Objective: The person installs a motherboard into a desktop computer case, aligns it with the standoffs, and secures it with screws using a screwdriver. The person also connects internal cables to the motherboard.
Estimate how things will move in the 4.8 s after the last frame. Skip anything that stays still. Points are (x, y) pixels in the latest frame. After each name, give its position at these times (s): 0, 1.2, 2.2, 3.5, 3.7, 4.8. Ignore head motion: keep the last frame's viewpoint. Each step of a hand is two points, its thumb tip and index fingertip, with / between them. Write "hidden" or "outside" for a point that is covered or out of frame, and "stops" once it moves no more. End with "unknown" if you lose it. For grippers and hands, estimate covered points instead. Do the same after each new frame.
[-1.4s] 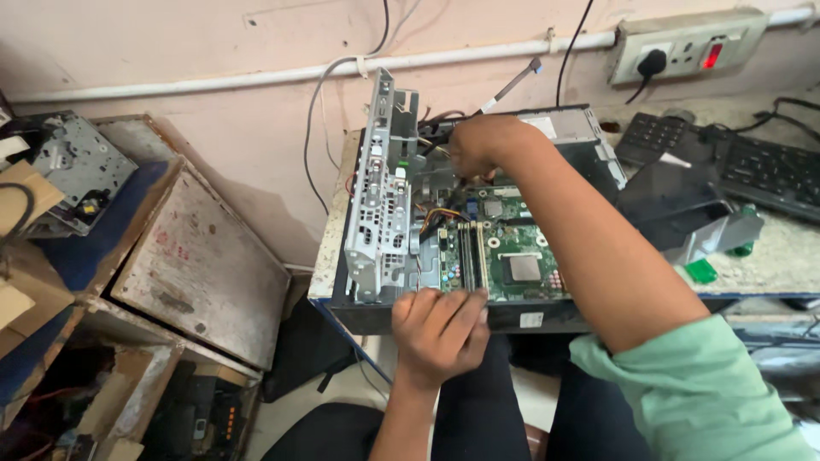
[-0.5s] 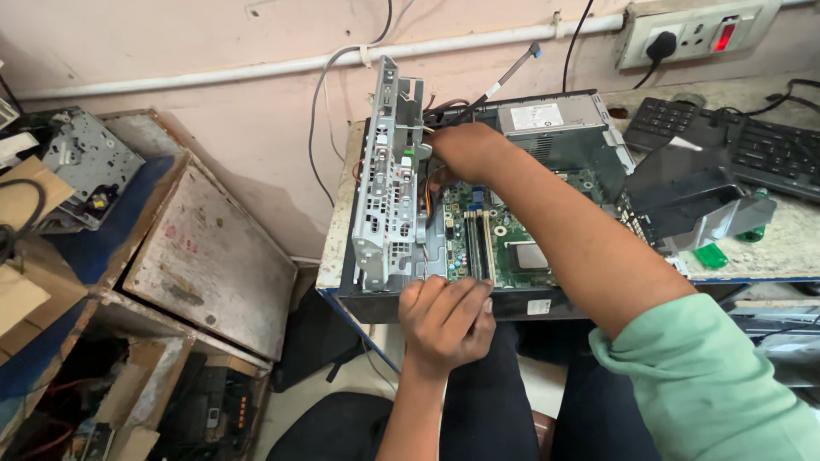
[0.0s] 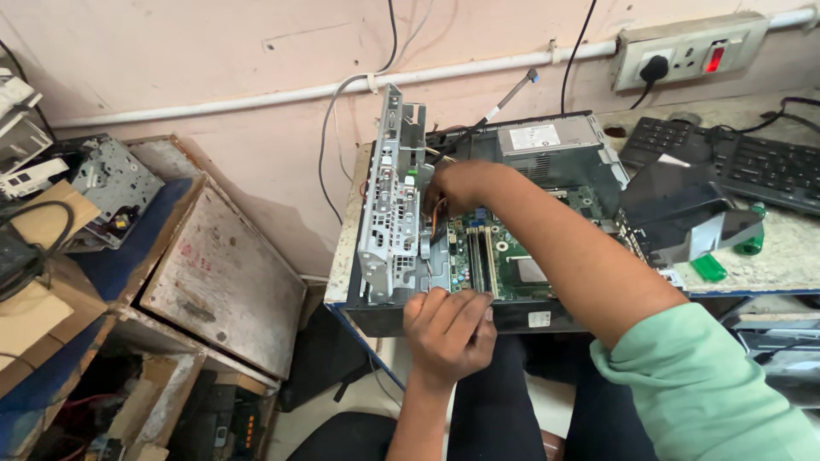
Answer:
open desktop computer case: (487, 230) (487, 232) (491, 231) (501, 222) stops
green motherboard: (515, 252) (513, 255) (522, 252) (542, 239) (545, 233) (539, 259)
left hand: (485, 310)/(486, 295) (482, 309)/(485, 295) (486, 308)/(485, 298) (492, 270)/(463, 275) (492, 269)/(464, 273) (477, 253)/(465, 271)
right hand: (456, 217)/(432, 211) (450, 196)/(457, 180) (439, 200)/(442, 196) (705, 274)/(735, 252) (689, 284)/(717, 255) (639, 317)/(632, 274)

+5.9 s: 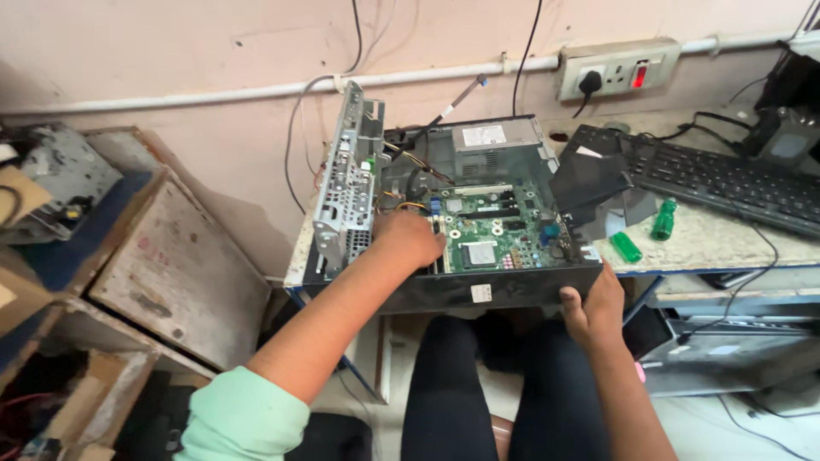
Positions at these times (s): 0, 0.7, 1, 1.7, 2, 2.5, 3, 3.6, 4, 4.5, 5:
left hand: (444, 236)/(415, 233) (441, 239)/(424, 235) (444, 244)/(429, 245) (441, 247)/(425, 252) (436, 229)/(422, 235) (447, 222)/(422, 221) (445, 224)/(425, 223) (448, 228)/(431, 226) (448, 229)/(430, 225) (446, 228)/(428, 225) (470, 241)/(460, 210)
right hand: (561, 286)/(568, 257) (567, 293)/(571, 269) (567, 294)/(574, 256) (563, 293)/(577, 260) (608, 276)/(602, 262) (630, 237)/(646, 235) (681, 244)/(691, 239) (672, 265)/(681, 253) (716, 223)/(723, 219) (713, 223)/(709, 218) (519, 213)/(513, 212)

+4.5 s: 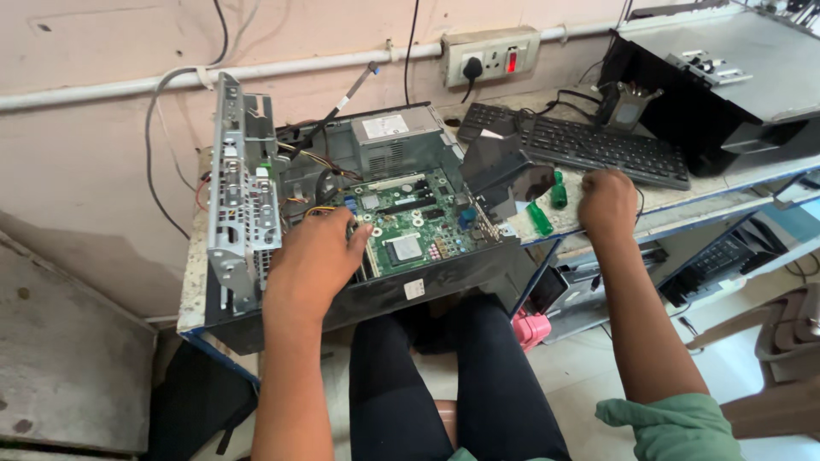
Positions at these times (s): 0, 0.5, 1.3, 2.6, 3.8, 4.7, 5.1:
open desktop computer case: (359, 224) (359, 224) (359, 224) (359, 224) (362, 218) (352, 204) (358, 218)
green-handled screwdriver: (539, 219) (539, 219) (539, 219) (493, 211) (466, 94) (468, 83) (499, 63)
small metal screw: hidden (409, 205) hidden (369, 219) (397, 184) hidden hidden
left hand: (367, 228)/(347, 228) (400, 239)/(384, 207) (371, 226)/(366, 228) (355, 230)/(361, 226) (343, 233)/(341, 216) (358, 224)/(349, 213) (371, 230)/(381, 223)
right hand: (590, 186)/(586, 182) (443, 203)/(438, 202) (536, 227)/(553, 212) (536, 211)/(547, 189) (485, 60)/(485, 34) (482, 44)/(483, 35) (532, 52)/(534, 61)

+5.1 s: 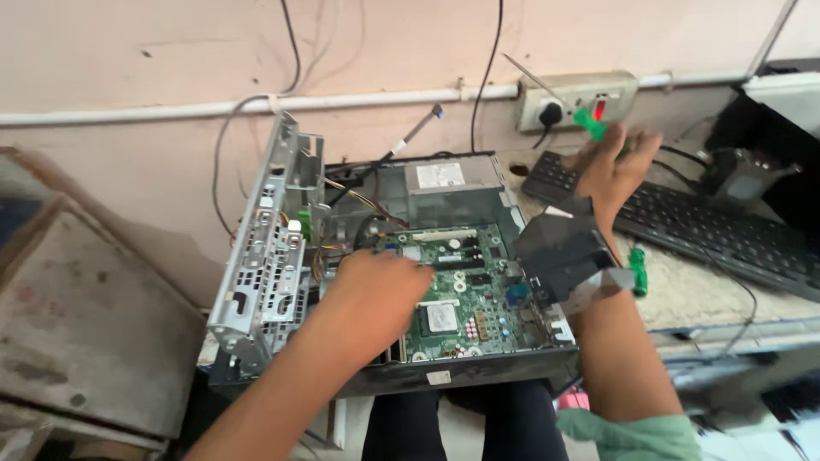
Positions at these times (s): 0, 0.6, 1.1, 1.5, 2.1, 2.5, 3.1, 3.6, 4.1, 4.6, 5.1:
green-handled screwdriver: (582, 118) (546, 137) (535, 142) (538, 142) (539, 144) (538, 145) (538, 145) (541, 145) (533, 148) stops
left hand: (402, 298)/(413, 292) (452, 280)/(456, 265) (452, 273)/(460, 267) (466, 254)/(478, 252) (483, 265)/(490, 272) (468, 273)/(486, 268) (477, 269)/(488, 259) (498, 255)/(509, 251) (491, 255)/(503, 254) (499, 254)/(505, 254) (498, 257)/(502, 251)
right hand: (626, 114)/(626, 123) (575, 141)/(584, 147) (565, 145)/(575, 149) (568, 146)/(578, 148) (566, 148)/(577, 149) (565, 146)/(576, 149) (564, 148)/(575, 150) (567, 147)/(579, 145) (561, 150)/(571, 150) stops

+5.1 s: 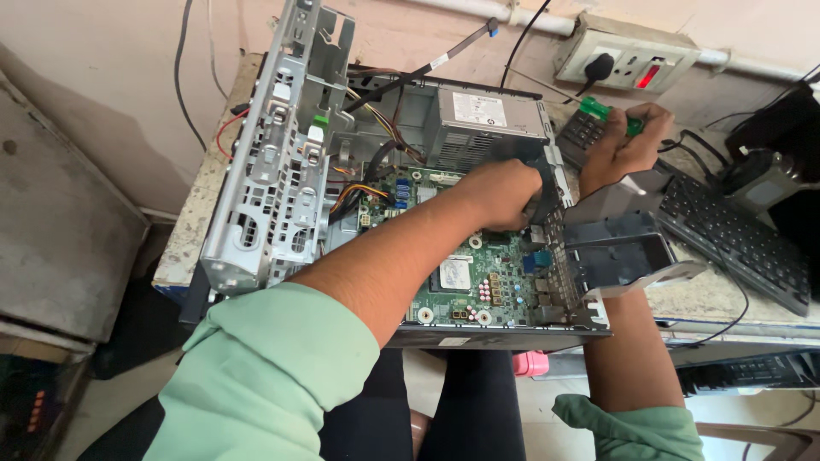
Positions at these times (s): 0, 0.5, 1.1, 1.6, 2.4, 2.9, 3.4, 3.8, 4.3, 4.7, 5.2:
green-handled screwdriver: (588, 106) (588, 104) (604, 98) (725, 82) (680, 104) (612, 144) (589, 160) (583, 165) (583, 166) (587, 163) (595, 157)
right hand: (620, 114)/(630, 114) (622, 109)/(631, 114) (646, 106)/(659, 101) outside (767, 61)/(788, 33) (667, 104)/(667, 79) (629, 128)/(620, 104) (622, 139)/(611, 106) (614, 139)/(611, 108) (623, 135)/(619, 103) (619, 118)/(633, 96)

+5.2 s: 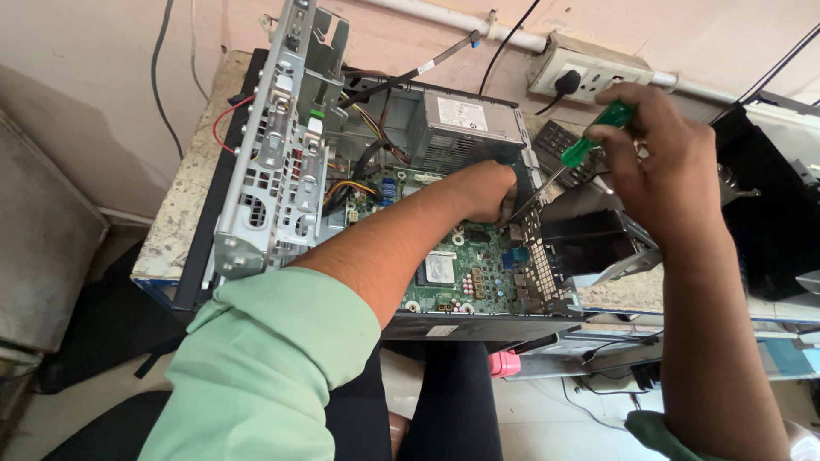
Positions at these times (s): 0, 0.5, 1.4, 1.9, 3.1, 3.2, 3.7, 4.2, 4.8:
green-handled screwdriver: (571, 158) (579, 158) (578, 153) (576, 159) (552, 151) (551, 153) (566, 156) (572, 155) (576, 153)
left hand: (493, 211)/(504, 215) (503, 208)/(502, 209) (500, 211)/(502, 209) (506, 211)/(505, 208) (498, 212)/(502, 202) (502, 215)/(502, 204) (504, 206)/(503, 202) (516, 166)/(520, 145) (587, 178)/(588, 151)
right hand: (593, 122)/(605, 104) (597, 128)/(626, 112) (598, 116)/(602, 79) (607, 112)/(602, 81) (564, 127)/(567, 80) (556, 135)/(565, 90) (570, 128)/(577, 103) (586, 122)/(592, 88) (593, 124)/(595, 92)

